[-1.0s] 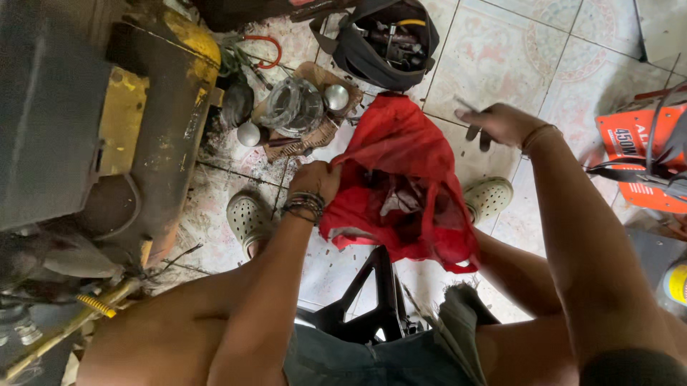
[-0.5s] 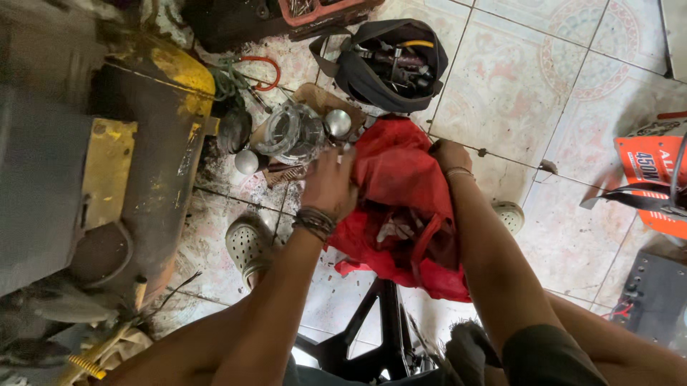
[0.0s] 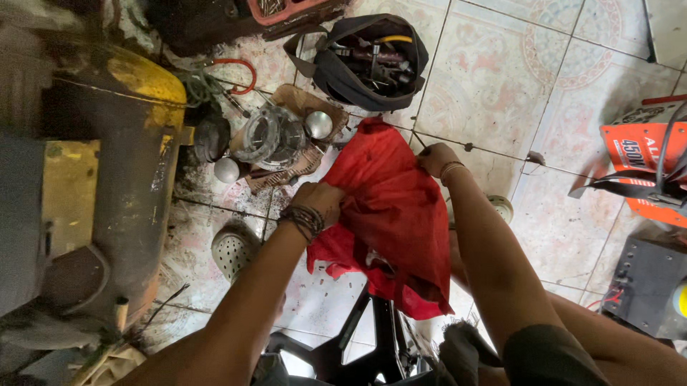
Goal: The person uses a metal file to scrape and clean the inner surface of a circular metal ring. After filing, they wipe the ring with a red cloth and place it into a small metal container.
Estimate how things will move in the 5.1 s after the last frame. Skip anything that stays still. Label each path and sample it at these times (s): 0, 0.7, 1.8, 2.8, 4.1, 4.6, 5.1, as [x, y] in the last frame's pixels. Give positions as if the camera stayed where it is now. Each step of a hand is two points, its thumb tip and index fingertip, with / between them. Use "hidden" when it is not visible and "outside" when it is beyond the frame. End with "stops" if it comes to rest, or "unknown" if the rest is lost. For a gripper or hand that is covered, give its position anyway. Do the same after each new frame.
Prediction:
red cloth bag: [386, 214] [379, 222] [361, 234] [330, 215] [349, 214] stops
thin metal file: [420, 142] [398, 152] [385, 130] stops
flat metal ring: hidden hidden [370, 162] [371, 190] [311, 123] [327, 120] [309, 127]
shiny metal piston: [318, 124] [318, 124] [318, 124] [318, 124] [306, 130] [313, 127] [280, 151]
left hand: [335, 206]/[336, 208] [392, 274]/[386, 269] [369, 274]/[358, 273] [354, 157]/[314, 104] [310, 207]/[304, 213] [310, 197]/[309, 203] [275, 134]/[279, 146]
right hand: [414, 159]/[417, 163] [394, 174]/[400, 175] [377, 178]/[382, 155] [373, 178]/[374, 170] [322, 144]/[320, 102] [332, 138]/[333, 103] [300, 156]/[296, 125]

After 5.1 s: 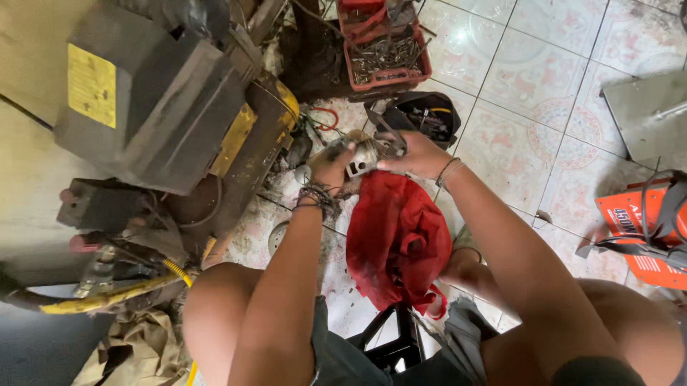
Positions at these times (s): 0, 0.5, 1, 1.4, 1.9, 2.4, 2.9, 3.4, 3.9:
flat metal ring: [390, 142] [374, 104] [381, 115] [386, 121] [381, 128] hidden hidden hidden hidden
shiny metal piston: [363, 157] [323, 109] [326, 113] [347, 84] [340, 96] [311, 112] [297, 124] [300, 135] [302, 139]
dull dome-topped piston: [303, 173] [303, 173] [303, 173] [303, 173] [303, 173] [299, 108] [287, 121] [293, 130] [297, 134]
left hand: [353, 142]/[349, 154] [333, 111]/[316, 97] [340, 122]/[320, 108] [354, 97]/[323, 91] [351, 117]/[328, 99] [323, 116]/[289, 98] [305, 126]/[273, 108] [314, 141]/[280, 123] [316, 144]/[284, 125]
right hand: [377, 165]/[375, 138] [373, 116]/[376, 103] [391, 144]/[400, 141] [398, 137]/[399, 135] [398, 138]/[399, 139] [389, 131]/[395, 126] [340, 132]/[355, 133] [353, 141]/[361, 133] [350, 137]/[360, 134]

